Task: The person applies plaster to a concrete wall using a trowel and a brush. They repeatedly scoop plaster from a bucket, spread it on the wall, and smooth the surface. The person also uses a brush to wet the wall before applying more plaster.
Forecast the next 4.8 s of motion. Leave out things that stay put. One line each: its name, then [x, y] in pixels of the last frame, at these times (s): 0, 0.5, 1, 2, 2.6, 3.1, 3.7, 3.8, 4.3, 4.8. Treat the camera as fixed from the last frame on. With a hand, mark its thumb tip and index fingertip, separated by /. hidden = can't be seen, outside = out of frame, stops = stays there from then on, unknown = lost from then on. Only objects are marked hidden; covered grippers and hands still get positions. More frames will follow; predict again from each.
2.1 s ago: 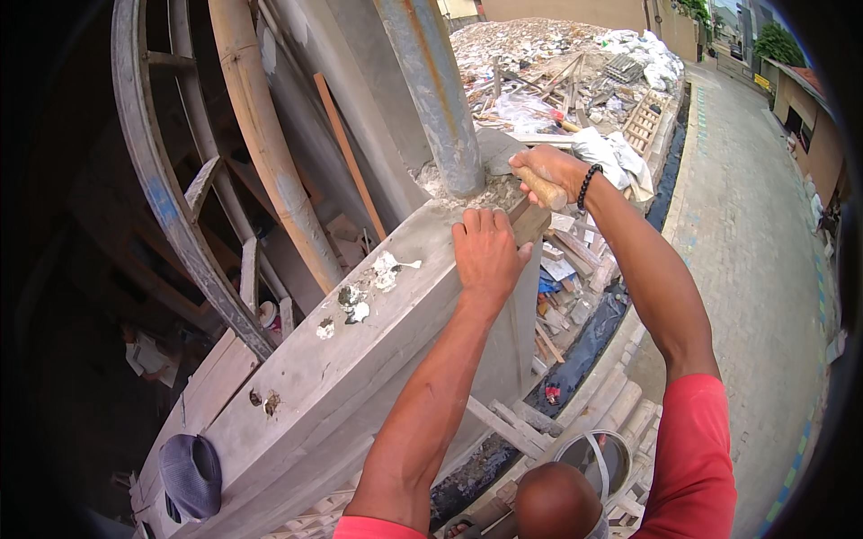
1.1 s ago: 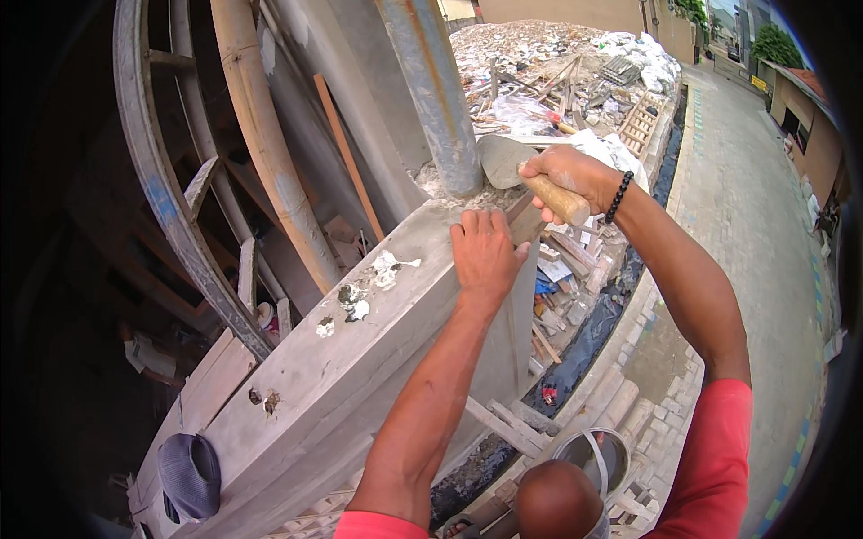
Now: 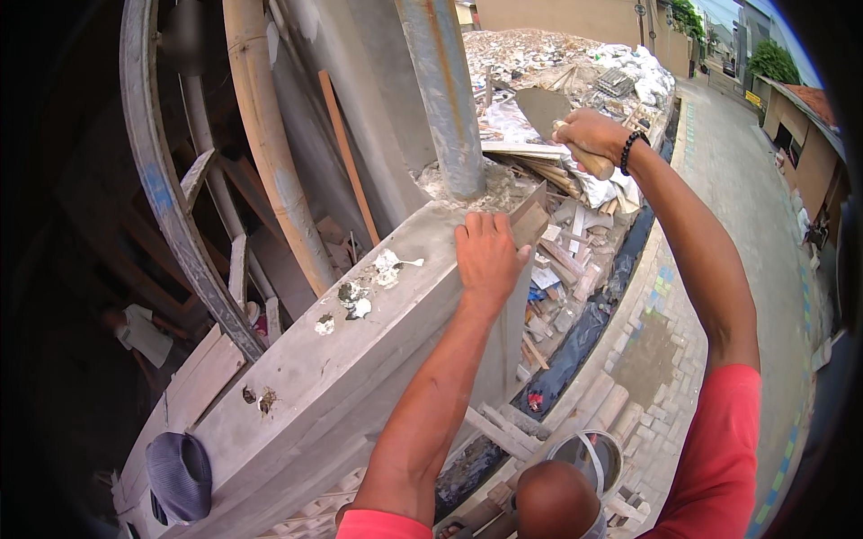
pointed steel trowel with wooden handle: [560, 128] [587, 190] [581, 171] [566, 168] [560, 155] [556, 161] [578, 138] [584, 146] [615, 149] [567, 173]
right hand: [571, 146]/[574, 141] [636, 229]/[615, 202] [627, 201]/[605, 177] [600, 194]/[585, 175] [594, 183]/[579, 167] [584, 184]/[570, 164] [603, 177]/[596, 157] [614, 186]/[604, 162] [639, 197]/[627, 170] [607, 205]/[596, 177]

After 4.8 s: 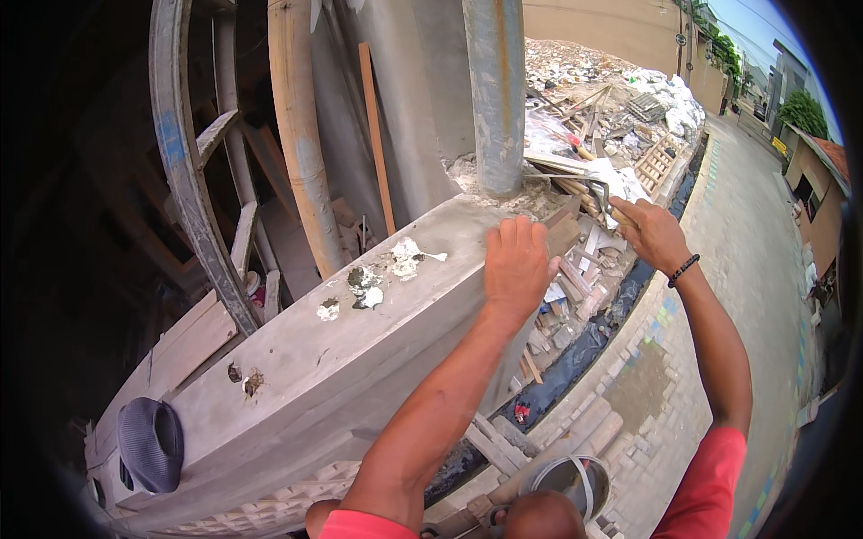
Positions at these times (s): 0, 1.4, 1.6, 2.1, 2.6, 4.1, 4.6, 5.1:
pointed steel trowel with wooden handle: [589, 187] [593, 197] [610, 177] [572, 177] [630, 181] [601, 226] [603, 225] [607, 229]
left hand: [555, 262]/[539, 241] [554, 263]/[538, 245] [551, 264]/[535, 245] [551, 263]/[536, 243] [553, 264]/[537, 247] [500, 399]/[493, 384] [519, 407]/[508, 403] [508, 436]/[504, 423]
right hand: [626, 226]/[619, 195] [634, 238]/[621, 213] [639, 230]/[635, 201] [579, 203]/[569, 199] [648, 243]/[641, 202] [566, 238]/[578, 236] stops

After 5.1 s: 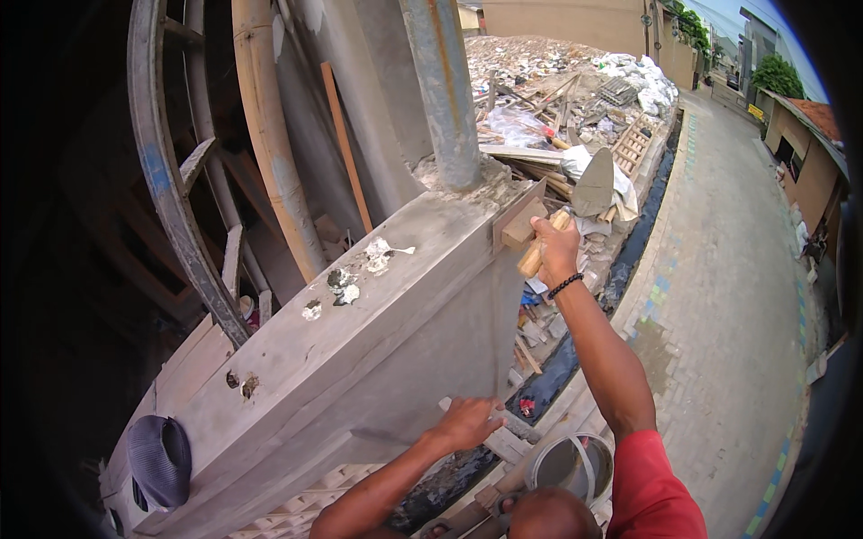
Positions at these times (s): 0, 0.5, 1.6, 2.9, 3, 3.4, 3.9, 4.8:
pointed steel trowel with wooden handle: [570, 208] [592, 293] [545, 154] [526, 152] [522, 163] [530, 150] [571, 160] [551, 135]
wooden plastering float: [520, 217] [546, 312] [488, 420] [496, 426] [493, 428] [499, 428] [496, 435] [481, 431]
left hand: [501, 421]/[496, 409] [531, 356]/[531, 361] [465, 427]/[470, 427] [477, 435]/[480, 429] [477, 436]/[480, 431] [481, 436]/[483, 432] [478, 443]/[480, 437] [457, 436]/[460, 434]
right hand: [535, 220]/[548, 218] [559, 310]/[570, 304] [531, 156]/[533, 165] [513, 148]/[514, 158] [508, 154]/[509, 164] [514, 152]/[515, 161] [559, 175]/[562, 172] [530, 130]/[534, 142]

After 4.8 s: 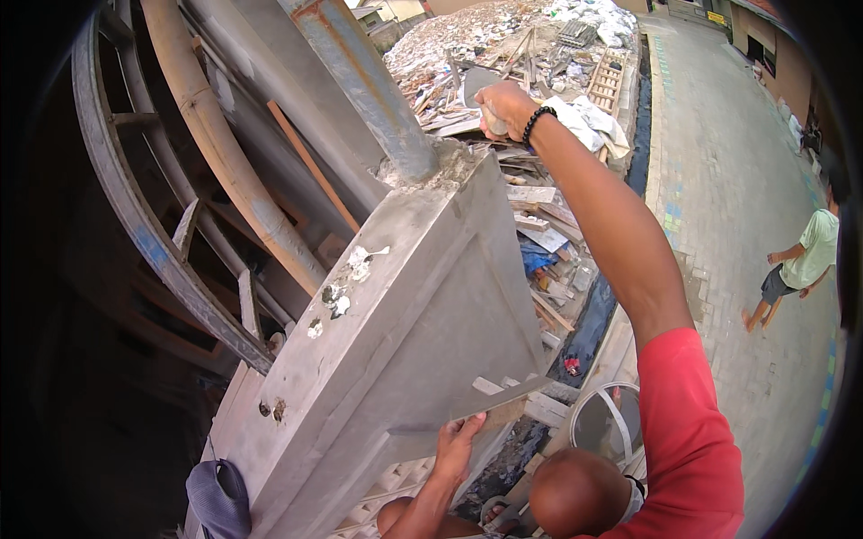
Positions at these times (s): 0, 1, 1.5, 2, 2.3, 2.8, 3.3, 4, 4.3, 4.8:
pointed steel trowel with wooden handle: [485, 101] [452, 109] [445, 130] [442, 136] [445, 127] [434, 137] [434, 137] [460, 117] [452, 140] [450, 144]
left hand: [478, 415]/[484, 413] [484, 416]/[486, 416] [491, 414]/[495, 415] [493, 414]/[497, 413] [493, 415]/[497, 414] [493, 413]/[497, 413] [487, 414]/[489, 414] [492, 412]/[496, 413] [494, 411]/[498, 413] [499, 410]/[502, 412]
right hand: [464, 104]/[472, 114] [441, 120]/[444, 130] [445, 126]/[451, 136] [440, 134]/[444, 136] [442, 129]/[447, 135] [438, 127]/[441, 134] [430, 136]/[436, 141] [448, 132]/[456, 139] [450, 137]/[457, 144] [451, 130]/[459, 140]

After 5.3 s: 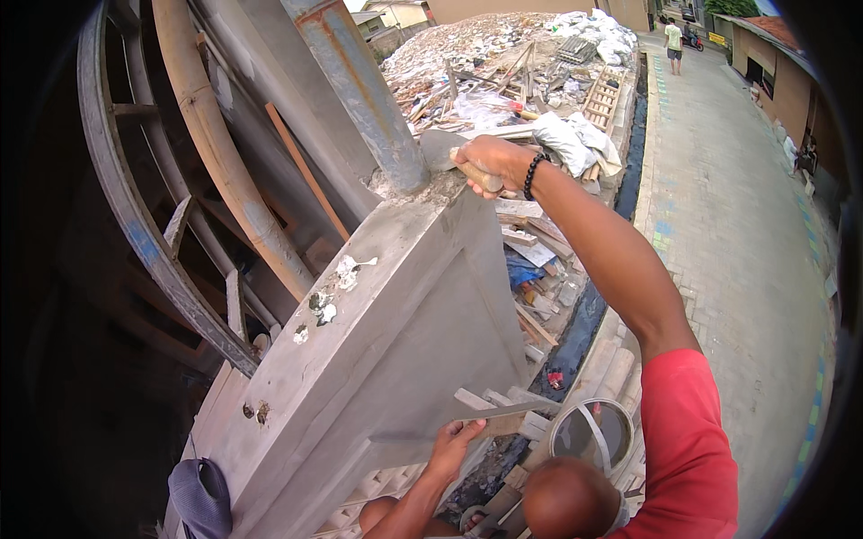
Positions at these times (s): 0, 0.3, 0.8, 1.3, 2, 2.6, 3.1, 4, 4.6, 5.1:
pointed steel trowel with wooden handle: [456, 156] [460, 160] [473, 161] [492, 120] [459, 159] [472, 131] [446, 138] [456, 166] [461, 139] [475, 143]
right hand: [459, 148]/[465, 157] [464, 153]/[471, 166] [477, 152]/[485, 159] [484, 141]/[492, 148] [462, 151]/[470, 161] [465, 138]/[473, 148] [442, 159]/[447, 145] [460, 155]/[467, 162] [463, 133]/[468, 138] [474, 128]/[478, 131]

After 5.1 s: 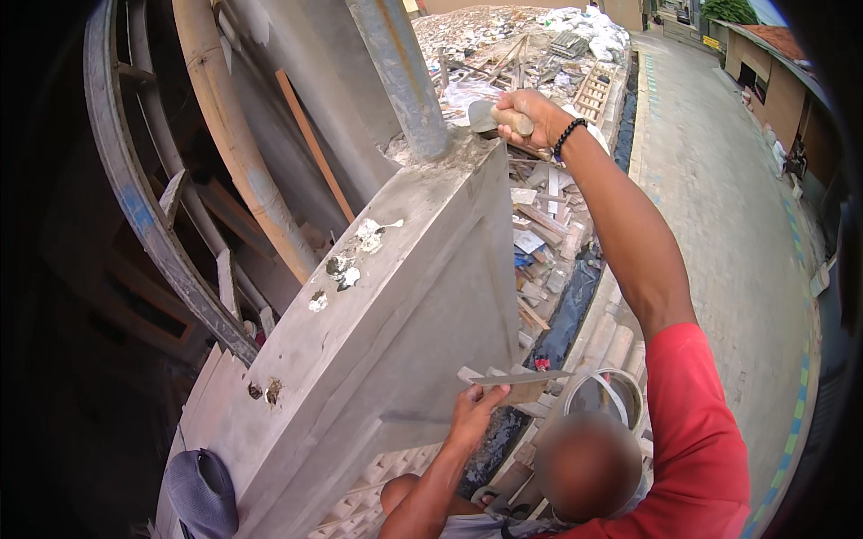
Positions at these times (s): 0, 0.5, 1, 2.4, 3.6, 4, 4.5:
pointed steel trowel with wooden handle: [496, 116] [484, 122] [487, 114] [498, 100] [591, 256] [601, 262] [628, 239]
wooden plastering float: [522, 385] [522, 387] [525, 385] [522, 376] [495, 373] [500, 372] [499, 367]
left hand: [504, 384]/[502, 392] [506, 387]/[506, 388] [509, 386]/[509, 388] [509, 383]/[506, 378] [492, 380]/[496, 379] [501, 387]/[498, 382] [488, 375]/[493, 375]
right hand: [497, 101]/[500, 105] [489, 107]/[491, 115] [485, 110]/[489, 116] [505, 106]/[506, 114] [607, 283]/[603, 274] [613, 299]/[612, 292] [616, 288]/[617, 279]

